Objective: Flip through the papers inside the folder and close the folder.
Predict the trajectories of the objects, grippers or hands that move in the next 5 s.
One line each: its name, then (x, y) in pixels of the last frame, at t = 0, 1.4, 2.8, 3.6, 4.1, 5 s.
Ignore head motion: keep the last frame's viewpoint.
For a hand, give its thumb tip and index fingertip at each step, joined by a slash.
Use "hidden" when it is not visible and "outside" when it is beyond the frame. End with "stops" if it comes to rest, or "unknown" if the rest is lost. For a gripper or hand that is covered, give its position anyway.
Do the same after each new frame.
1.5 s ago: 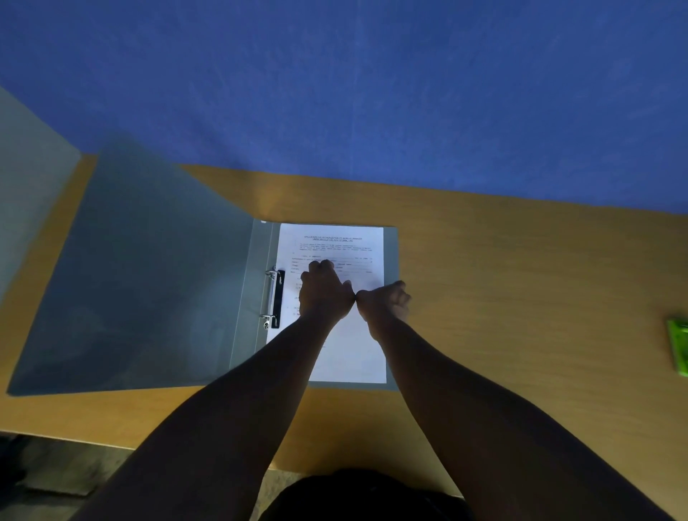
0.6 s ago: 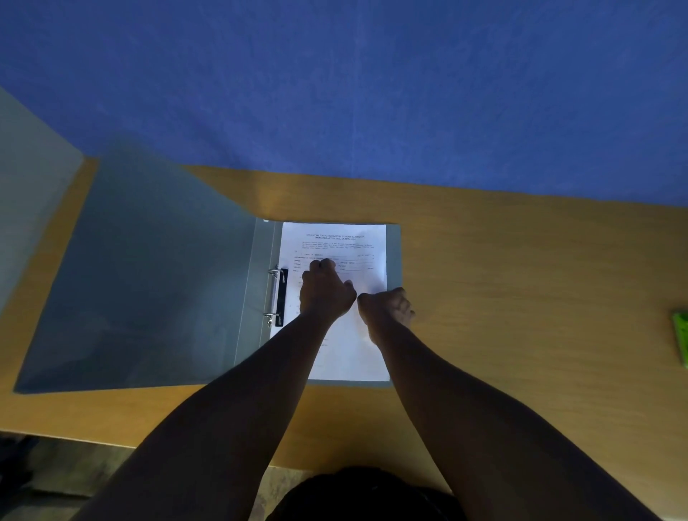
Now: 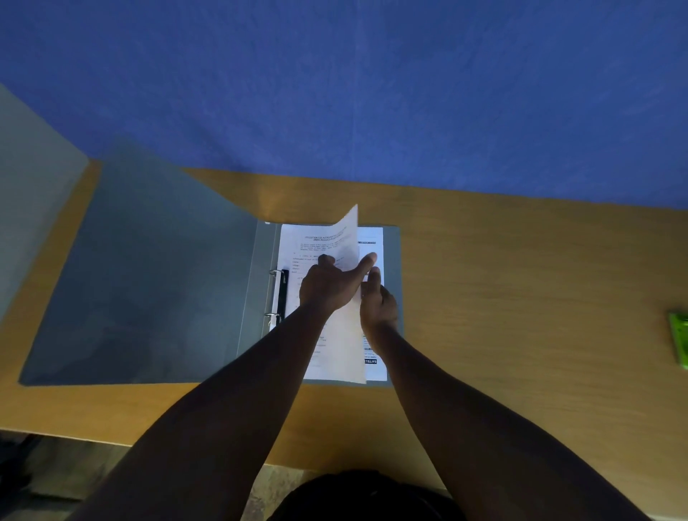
left hand: (373, 255)/(332, 262) (327, 283)/(334, 276) (331, 267)/(323, 275) (306, 272)/(320, 264) (352, 270)/(340, 264) (346, 279)/(342, 273)
right hand: (376, 269)/(350, 293) (358, 300)/(375, 295) (367, 286)/(382, 260) (364, 281)/(366, 269) (357, 285)/(352, 277) (357, 284)/(358, 278)

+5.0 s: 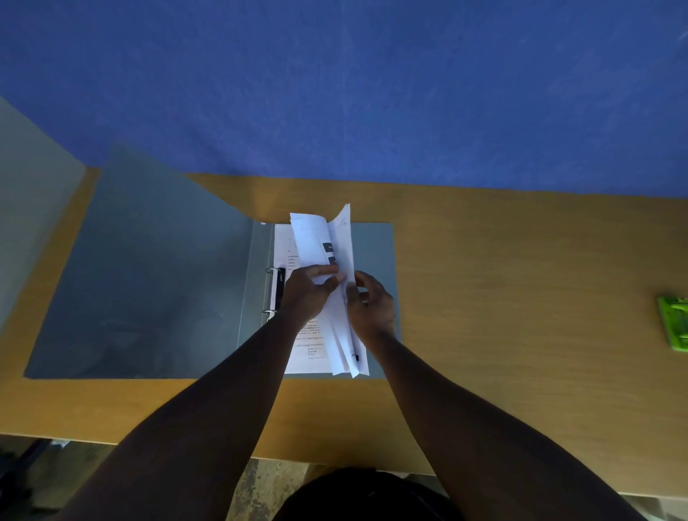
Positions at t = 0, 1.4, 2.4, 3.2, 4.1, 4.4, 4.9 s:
grey ring binder folder: (224, 292) (224, 292) (224, 292) (224, 292) (216, 296) (257, 288) (281, 288)
stack of printed white papers: (329, 298) (306, 294) (294, 291) (326, 298) stops
left hand: (342, 273)/(337, 268) (259, 255)/(252, 260) (281, 253)/(284, 252) (243, 200)/(239, 209) (157, 117)/(117, 129) (201, 80)/(190, 137) (266, 132)/(270, 168)
right hand: (352, 278)/(353, 272) (377, 296)/(369, 297) (306, 279)/(306, 284) (370, 287)/(376, 279) (372, 292)/(381, 283) (375, 291)/(380, 285) (385, 276)/(385, 281)

